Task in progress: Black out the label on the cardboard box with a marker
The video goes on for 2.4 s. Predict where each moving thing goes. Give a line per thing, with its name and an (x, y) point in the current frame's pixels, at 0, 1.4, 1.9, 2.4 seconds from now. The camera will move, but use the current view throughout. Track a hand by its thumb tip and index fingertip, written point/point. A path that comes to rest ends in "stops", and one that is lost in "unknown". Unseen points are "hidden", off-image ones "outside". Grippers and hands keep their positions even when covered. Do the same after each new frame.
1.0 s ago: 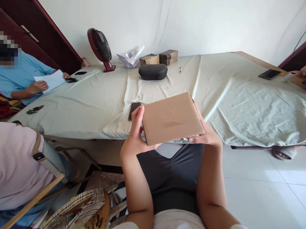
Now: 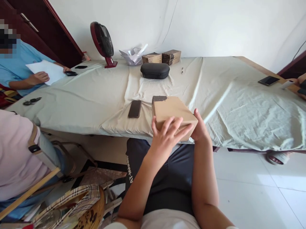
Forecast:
left hand: (171, 134)/(191, 124) (162, 121)/(151, 98) (160, 118)/(153, 97) (161, 127)/(151, 106)

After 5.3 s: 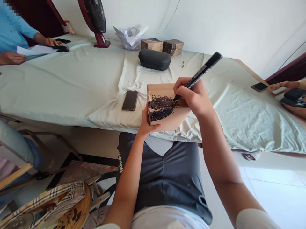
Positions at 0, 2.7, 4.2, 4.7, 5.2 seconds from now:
black marker: (200, 74) (197, 112) stops
black smartphone: (130, 101) (130, 101) (119, 87) (145, 103) (154, 104)
right hand: (172, 90)/(179, 96) (175, 124)/(171, 104) unknown

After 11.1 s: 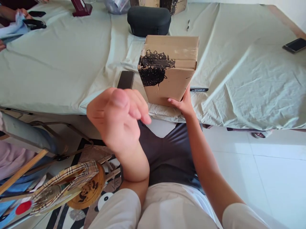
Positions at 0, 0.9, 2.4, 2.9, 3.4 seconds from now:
cardboard box with black scribbles: (168, 69) (162, 61) (195, 76) (170, 100) (171, 90)
right hand: (167, 102)/(181, 75) (173, 99)/(174, 81) (210, 104)/(248, 54) (176, 138)/(233, 57) (187, 89)/(187, 72)

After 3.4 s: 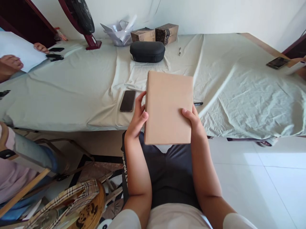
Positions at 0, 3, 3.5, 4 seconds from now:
cardboard box with black scribbles: (169, 108) (178, 99) (170, 95) (173, 98)
left hand: (147, 112)/(147, 92) (157, 111)/(156, 90) (151, 111)/(151, 94) (152, 111)/(151, 109)

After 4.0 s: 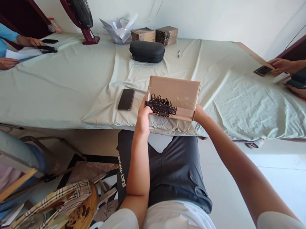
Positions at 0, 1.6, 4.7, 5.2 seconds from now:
cardboard box with black scribbles: (173, 98) (163, 96) (161, 89) (161, 89)
black marker: hidden (197, 93) hidden (177, 94)
left hand: (152, 110)/(152, 108) (144, 107)/(143, 89) (155, 85)/(145, 70) (155, 89)/(145, 72)
right hand: (185, 109)/(183, 106) (192, 94)/(204, 76) unknown

